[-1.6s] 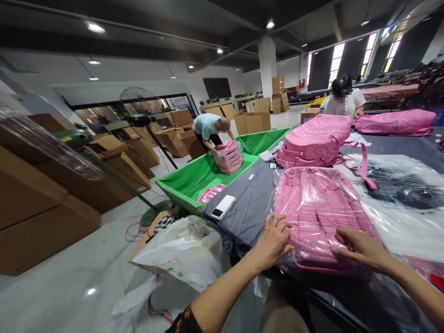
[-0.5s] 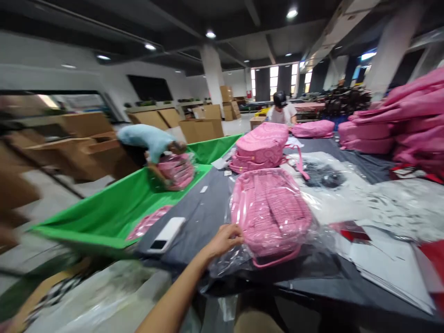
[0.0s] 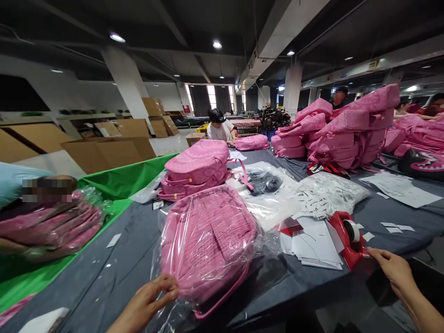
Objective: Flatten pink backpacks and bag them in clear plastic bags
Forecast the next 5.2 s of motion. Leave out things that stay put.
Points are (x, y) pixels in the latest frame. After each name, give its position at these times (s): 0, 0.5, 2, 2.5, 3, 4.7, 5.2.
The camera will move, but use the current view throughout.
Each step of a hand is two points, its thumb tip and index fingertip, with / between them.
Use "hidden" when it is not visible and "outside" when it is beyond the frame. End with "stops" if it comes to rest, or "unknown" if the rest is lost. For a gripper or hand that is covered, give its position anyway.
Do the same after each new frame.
pink backpack in clear plastic bag: (208, 242) (212, 244) (230, 230) (223, 218) outside outside outside
left hand: (182, 289)/(175, 300) (182, 291)/(176, 300) (161, 259)/(161, 266) (176, 280)/(170, 248) (17, 289)/(40, 283) (161, 253)/(167, 242) unknown

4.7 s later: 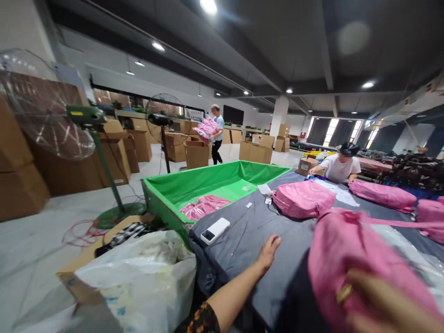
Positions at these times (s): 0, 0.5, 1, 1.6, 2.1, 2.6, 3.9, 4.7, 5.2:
pink backpack: hidden hidden (353, 280) (350, 279) (354, 284) (343, 282) (338, 269) (333, 286) (331, 280)

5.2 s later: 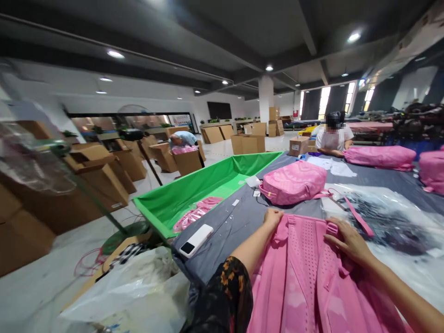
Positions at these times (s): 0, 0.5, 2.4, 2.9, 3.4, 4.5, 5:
pink backpack: (311, 279) (318, 297) (311, 270) (299, 261) (303, 276) (300, 290) (296, 288)
right hand: (324, 234)/(324, 221) (333, 233)/(325, 228) (338, 241)/(331, 233) (273, 225)/(277, 221) (271, 224)/(272, 221) (300, 264)/(294, 253) outside

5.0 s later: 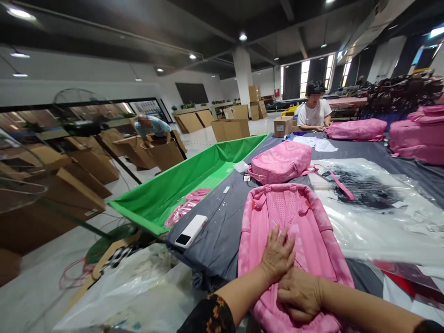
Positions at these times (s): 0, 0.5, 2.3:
pink backpack: (291, 254) (286, 254) (288, 268)
left hand: (296, 255)/(296, 237) (305, 255)/(295, 230) (280, 246)/(275, 254)
right hand: (283, 312)/(281, 307) (305, 249)/(302, 250) (312, 236)/(317, 242)

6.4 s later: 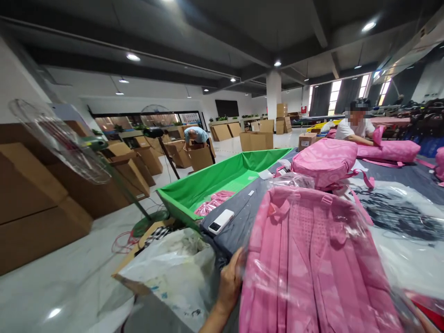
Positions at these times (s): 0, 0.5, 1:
pink backpack: (312, 268) (310, 279) (310, 248)
clear plastic bag: (312, 277) (311, 275) (311, 253)
left hand: (242, 258)/(246, 249) (266, 284)/(264, 264) unknown

